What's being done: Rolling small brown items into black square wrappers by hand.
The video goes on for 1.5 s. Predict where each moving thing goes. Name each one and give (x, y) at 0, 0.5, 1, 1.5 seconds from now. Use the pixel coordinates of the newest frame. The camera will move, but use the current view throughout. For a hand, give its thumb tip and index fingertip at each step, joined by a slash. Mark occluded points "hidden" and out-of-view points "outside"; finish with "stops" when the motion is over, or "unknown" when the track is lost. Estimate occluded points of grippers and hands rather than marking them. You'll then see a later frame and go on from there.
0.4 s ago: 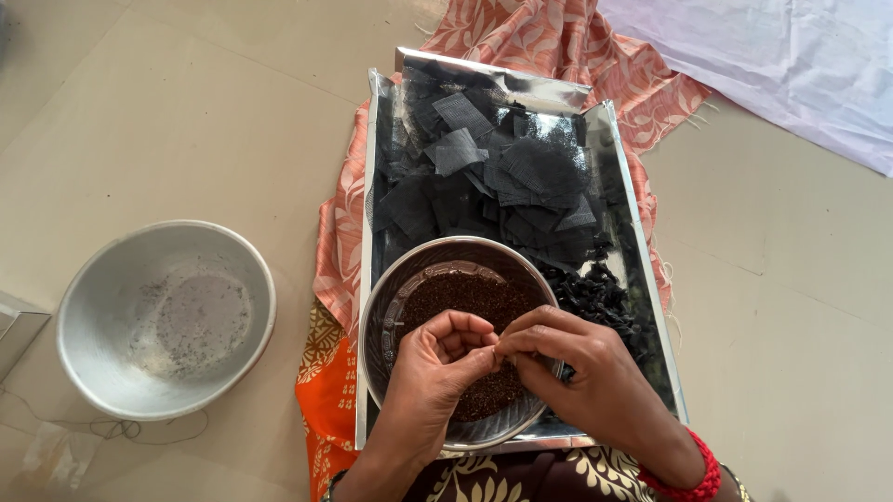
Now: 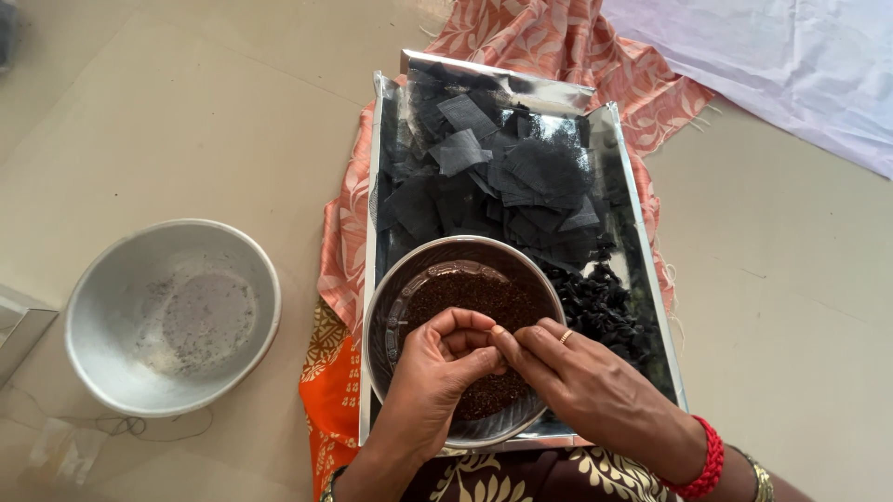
small black wrapper bundle: (502, 350) (530, 350) (503, 353) (524, 358)
left hand: (499, 348)/(495, 328) (526, 367)/(517, 349) (502, 350)/(495, 330) (514, 360)/(502, 341)
right hand: (534, 384)/(497, 322) (542, 354)/(559, 379) (541, 390)/(496, 325) (532, 379)/(538, 373)

